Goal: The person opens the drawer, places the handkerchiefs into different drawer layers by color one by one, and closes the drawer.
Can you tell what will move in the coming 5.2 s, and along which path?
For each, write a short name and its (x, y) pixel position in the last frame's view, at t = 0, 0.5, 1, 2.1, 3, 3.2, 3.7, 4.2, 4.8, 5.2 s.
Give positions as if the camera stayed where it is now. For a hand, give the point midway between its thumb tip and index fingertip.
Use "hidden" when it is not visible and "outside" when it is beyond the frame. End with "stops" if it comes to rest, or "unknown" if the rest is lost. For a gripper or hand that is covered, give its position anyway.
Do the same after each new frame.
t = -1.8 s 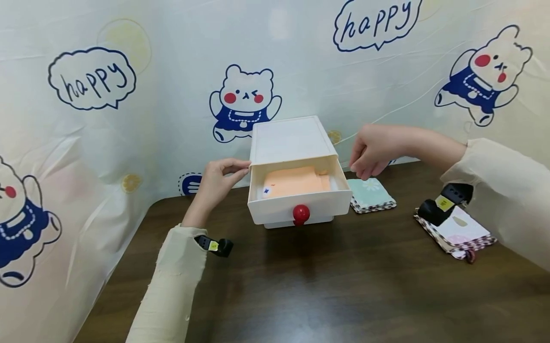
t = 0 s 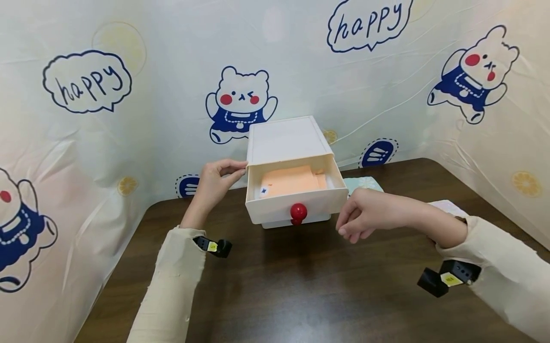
white drawer with red knob: (296, 197) (296, 197) (296, 197) (295, 190) (292, 183) (292, 182) (291, 178) stops
orange handkerchief: (293, 181) (293, 181) (293, 181) (290, 174) (286, 167) (286, 167) (285, 163) hidden hidden hidden
right hand: (331, 234) (312, 233) (299, 227) (292, 210) (290, 198) (290, 196) (289, 191) (289, 187) stops

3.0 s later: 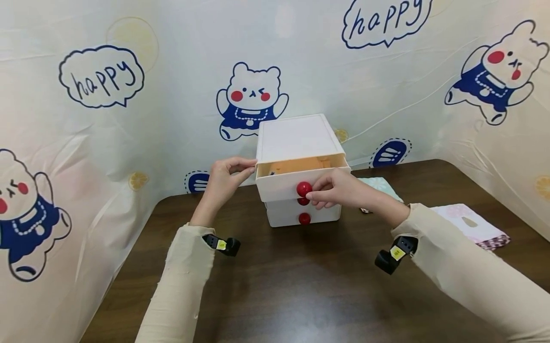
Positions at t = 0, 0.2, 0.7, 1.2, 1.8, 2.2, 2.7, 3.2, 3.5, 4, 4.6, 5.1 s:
right hand: (300, 197) (300, 196) (299, 191) (299, 186) (297, 182) (298, 183) (302, 186) (305, 192) (305, 196) (304, 200) (302, 205) (300, 206)

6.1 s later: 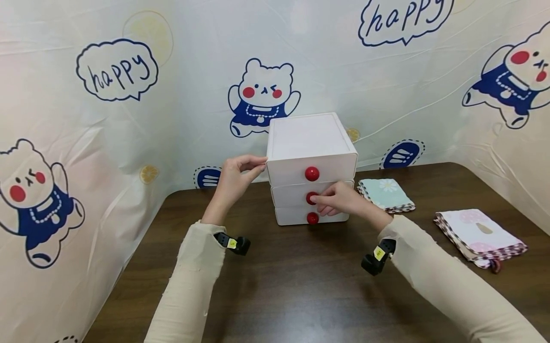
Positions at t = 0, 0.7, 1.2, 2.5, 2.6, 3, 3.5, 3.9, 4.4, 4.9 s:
white drawer with red knob: (312, 196) (312, 200) (312, 202) (314, 206) (314, 206) (314, 205) (314, 209) (315, 211) (315, 213) (316, 215)
right hand: (306, 203) (307, 207) (308, 212) (310, 224) (310, 223) (308, 224) (309, 229) (310, 235) (312, 239) (312, 245)

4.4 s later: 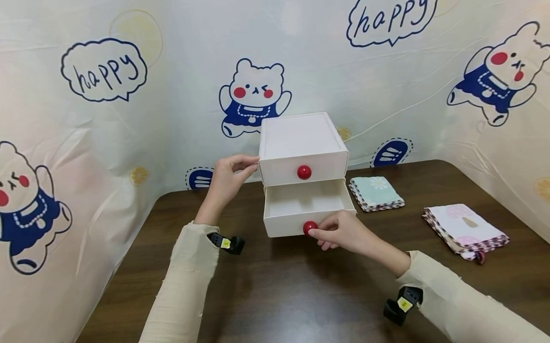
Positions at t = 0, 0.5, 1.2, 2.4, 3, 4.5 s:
right hand: (305, 237) (305, 243) (306, 246) (334, 238) (358, 228) (386, 183)

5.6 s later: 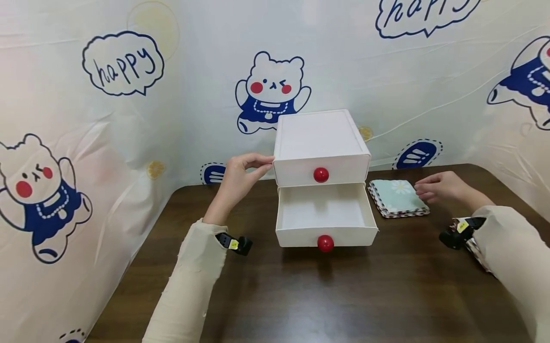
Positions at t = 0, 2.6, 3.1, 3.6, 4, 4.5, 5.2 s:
mint handkerchief with checked trim: (398, 197) (397, 198) (399, 196) (406, 192) (412, 189) (416, 184) (421, 178)

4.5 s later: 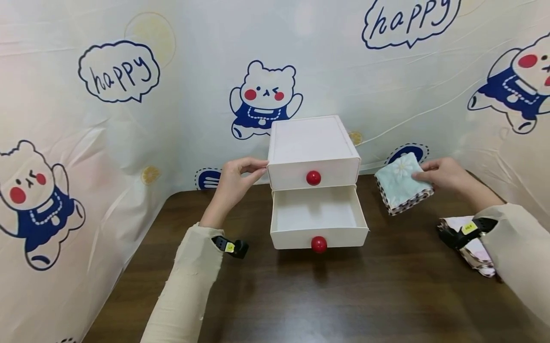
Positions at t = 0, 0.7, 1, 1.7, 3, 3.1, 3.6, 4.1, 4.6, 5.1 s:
mint handkerchief with checked trim: (403, 184) (407, 178) (406, 177) (407, 173) (385, 182) (383, 182) (354, 185) (332, 185) (314, 183) (293, 183)
right hand: (407, 177) (410, 168) (410, 166) (413, 160) (381, 167) (376, 168) (356, 171) (332, 174) (312, 172) (291, 171)

